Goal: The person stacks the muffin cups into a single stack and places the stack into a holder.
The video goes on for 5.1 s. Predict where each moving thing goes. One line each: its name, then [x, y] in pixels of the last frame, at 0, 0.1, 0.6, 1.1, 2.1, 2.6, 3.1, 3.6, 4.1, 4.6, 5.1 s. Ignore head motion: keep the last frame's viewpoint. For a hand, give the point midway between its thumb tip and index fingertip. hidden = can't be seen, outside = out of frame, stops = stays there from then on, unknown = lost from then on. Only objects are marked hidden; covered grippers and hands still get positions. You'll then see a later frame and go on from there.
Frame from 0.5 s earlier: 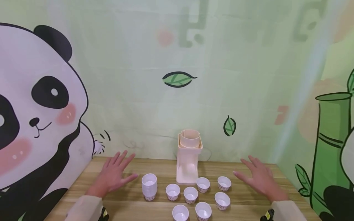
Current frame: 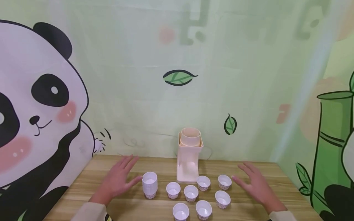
white patterned muffin cup: [222, 199] [222, 199] [222, 199] [222, 199] [223, 199] [222, 198] [221, 196] [216, 192] [208, 189] [200, 187] [191, 184]
left hand: [141, 162] [142, 163] [147, 167] [148, 169] [150, 172] stops
right hand: [229, 166] [229, 166] [226, 173] [220, 181] [216, 190] [216, 191] [214, 188] [210, 184] [203, 182] [196, 179] [188, 177]

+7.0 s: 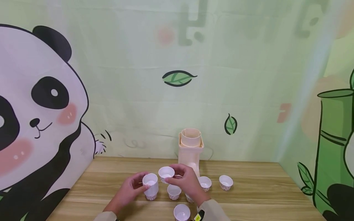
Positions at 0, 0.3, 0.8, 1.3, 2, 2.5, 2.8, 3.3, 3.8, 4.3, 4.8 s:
white patterned muffin cup: [166, 174] [162, 173] [156, 172] [153, 173] [150, 175] [150, 178] stops
right hand: [166, 168] [161, 166] [156, 166] [152, 167] [151, 168] [150, 171] stops

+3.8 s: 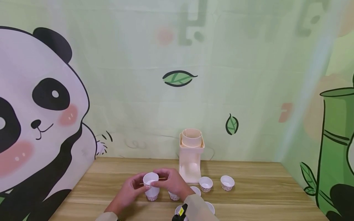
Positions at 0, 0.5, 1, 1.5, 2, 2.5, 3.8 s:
right hand: [152, 172] [151, 173] [151, 173] [152, 173] [158, 172] [168, 172] [194, 183]

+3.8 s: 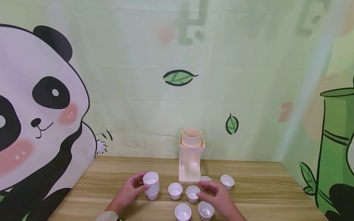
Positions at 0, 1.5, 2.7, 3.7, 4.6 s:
white patterned muffin cup: [206, 211] [207, 210] [206, 211] [207, 208] [204, 202]
right hand: [194, 183] [200, 197] [200, 200] [201, 199] [198, 193]

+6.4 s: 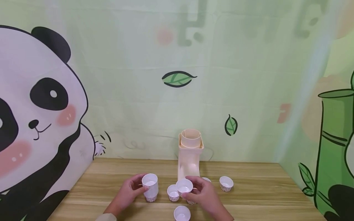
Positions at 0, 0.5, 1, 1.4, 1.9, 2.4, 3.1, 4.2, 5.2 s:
white patterned muffin cup: [185, 187] [175, 183] [168, 178] [163, 174] [158, 171] [154, 173] [150, 175] [150, 179] [149, 180]
right hand: [181, 180] [174, 175] [167, 171] [162, 168] [158, 165] [153, 166] [151, 167] [150, 173] [152, 172]

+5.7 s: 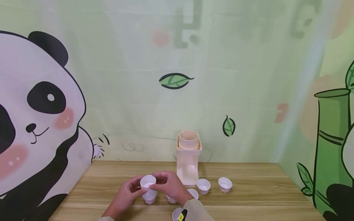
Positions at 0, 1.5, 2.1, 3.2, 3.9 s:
right hand: [150, 175] [174, 178] [178, 186] [184, 203] [183, 207]

